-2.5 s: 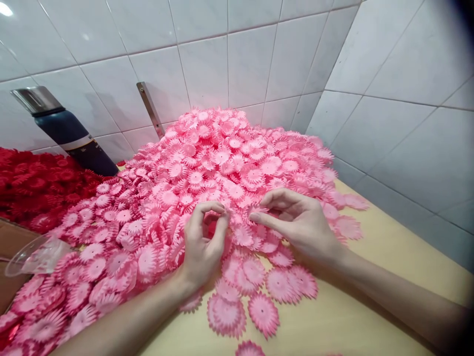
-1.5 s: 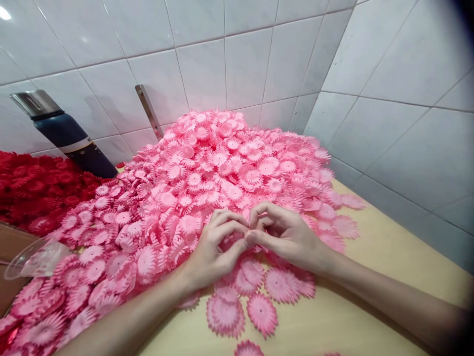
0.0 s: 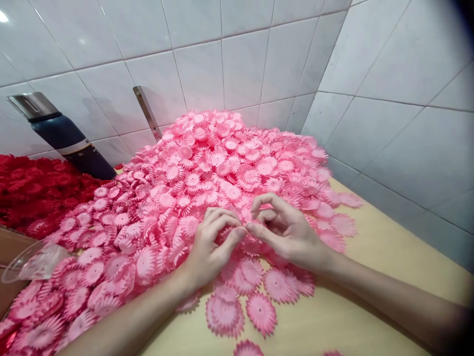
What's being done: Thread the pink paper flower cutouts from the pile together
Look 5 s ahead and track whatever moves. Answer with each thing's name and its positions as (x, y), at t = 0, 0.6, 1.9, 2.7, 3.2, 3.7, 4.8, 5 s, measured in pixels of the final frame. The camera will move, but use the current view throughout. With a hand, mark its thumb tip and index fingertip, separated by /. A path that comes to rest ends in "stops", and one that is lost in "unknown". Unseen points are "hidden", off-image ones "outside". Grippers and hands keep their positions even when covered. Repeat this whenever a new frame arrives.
pink paper flower stack: (244, 223) (241, 222) (246, 223) (238, 224) (215, 221) (233, 215) (243, 220) (239, 220)
left hand: (246, 228)/(246, 234) (235, 223)/(238, 229) (249, 232)/(246, 231) (229, 226)/(232, 235) (209, 221)/(214, 229) (224, 215)/(218, 217) (239, 227)/(243, 232) (233, 226)/(237, 230)
right hand: (247, 226)/(252, 217) (247, 224)/(249, 216) (248, 226)/(252, 215) (244, 227)/(251, 217) (266, 190)/(273, 191) (246, 223)/(247, 204) (245, 223)/(253, 219) (244, 218)/(254, 213)

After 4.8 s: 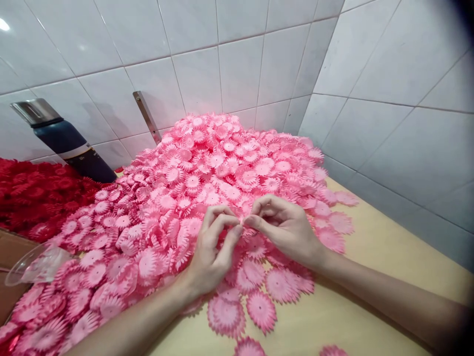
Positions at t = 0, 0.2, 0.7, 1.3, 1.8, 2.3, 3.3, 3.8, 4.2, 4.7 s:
pink paper flower stack: (242, 220) (238, 219) (229, 218) (246, 220) (243, 218) (241, 221) (231, 203) (245, 220) (245, 222) (241, 220)
left hand: (238, 227)/(243, 231) (232, 226)/(237, 229) (226, 224)/(230, 228) (245, 227)/(244, 231) (240, 227)/(243, 233) (232, 230)/(241, 234) (217, 209)/(215, 200) (248, 231)/(246, 232) (250, 236)/(255, 239) (234, 229)/(241, 235)
right hand: (244, 222)/(252, 218) (243, 217)/(253, 212) (259, 194)/(263, 193) (243, 227)/(254, 215) (243, 226)/(254, 217) (241, 212)/(257, 208) (245, 211)/(251, 204) (242, 226)/(249, 213) (241, 233)/(247, 221) (244, 211)/(255, 205)

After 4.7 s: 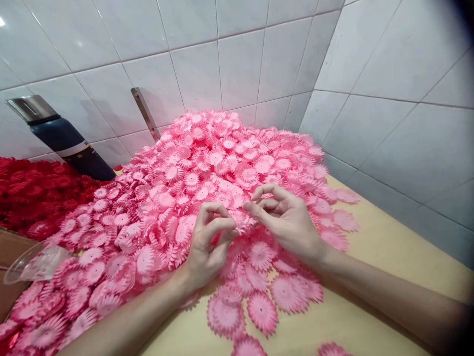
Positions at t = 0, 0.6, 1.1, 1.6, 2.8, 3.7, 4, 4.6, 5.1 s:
pink paper flower stack: (240, 218) (236, 209) (242, 216) hidden hidden hidden hidden hidden hidden
pink paper flower stack: hidden hidden hidden hidden (235, 209) (228, 207) (230, 213) (228, 213) (226, 215)
left hand: (233, 228)/(240, 233) (226, 213)/(222, 208) (242, 225)/(243, 227) (233, 221)/(235, 211) (231, 220)/(231, 217) (227, 217)/(222, 202) (233, 223)/(229, 202) (232, 219)/(215, 242) (228, 217)/(236, 224)
right hand: (243, 209)/(254, 203) (246, 210)/(252, 200) (244, 225)/(246, 210) (244, 234)/(250, 228) (244, 220)/(237, 204) (242, 216)/(239, 209) (241, 224)/(232, 215) (248, 212)/(242, 206) (245, 215)/(240, 209)

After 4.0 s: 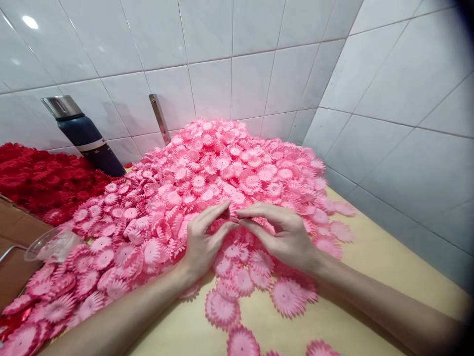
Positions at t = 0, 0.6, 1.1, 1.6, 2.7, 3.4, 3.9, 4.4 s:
left hand: (236, 223)/(233, 203) (235, 219)/(218, 238) (231, 217)/(238, 224) (236, 218)/(234, 208) (243, 224)/(243, 212) (244, 223)/(243, 212) (241, 217)/(241, 218) (241, 219)/(240, 216)
right hand: (244, 223)/(236, 214) (250, 213)/(245, 207) (247, 216)/(243, 210) (245, 220)/(242, 212) (243, 224)/(242, 208) (247, 221)/(250, 218) (242, 231)/(243, 219) (245, 231)/(242, 222)

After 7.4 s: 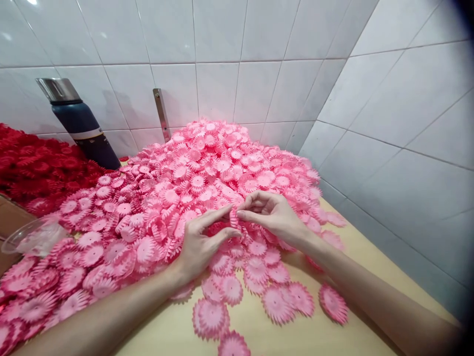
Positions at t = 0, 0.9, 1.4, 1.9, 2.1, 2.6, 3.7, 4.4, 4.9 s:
pink paper flower stack: (234, 217) (237, 225) (235, 219) (232, 211) (214, 207) hidden hidden hidden hidden
left hand: (238, 231)/(232, 206) (243, 238)/(239, 218) (235, 219)/(234, 223) (219, 209)/(220, 220) (206, 204)/(208, 215) (259, 275)/(265, 285) (232, 222)/(237, 219) (235, 224)/(241, 214) (235, 226)/(236, 220)
right hand: (239, 218)/(245, 210) (239, 227)/(242, 217) (238, 222)/(243, 216) (247, 217)/(258, 208) (264, 199)/(274, 195) (266, 193)/(270, 189) (248, 233)/(249, 222) (246, 225)/(247, 217) (243, 217)/(246, 209)

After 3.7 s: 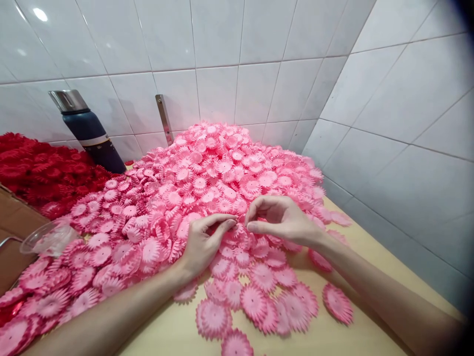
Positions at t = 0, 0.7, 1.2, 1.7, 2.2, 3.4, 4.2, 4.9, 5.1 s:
pink paper flower stack: (238, 223) (240, 221) (236, 219) (233, 218) (234, 218) (233, 220) (230, 224) stops
left hand: (234, 222)/(238, 219) (236, 224)/(242, 215) (236, 227)/(237, 220) (233, 220)/(239, 219) (234, 223)/(235, 215) (241, 225)/(237, 213) (236, 222)/(232, 235) (241, 228)/(228, 236) (242, 232)/(228, 239)
right hand: (249, 233)/(249, 223) (247, 225)/(247, 217) (244, 218)/(246, 210) (245, 217)/(247, 212) (239, 230)/(240, 226) (239, 221)/(240, 217) (235, 234)/(235, 221) (236, 230)/(229, 228) (238, 237)/(229, 231)

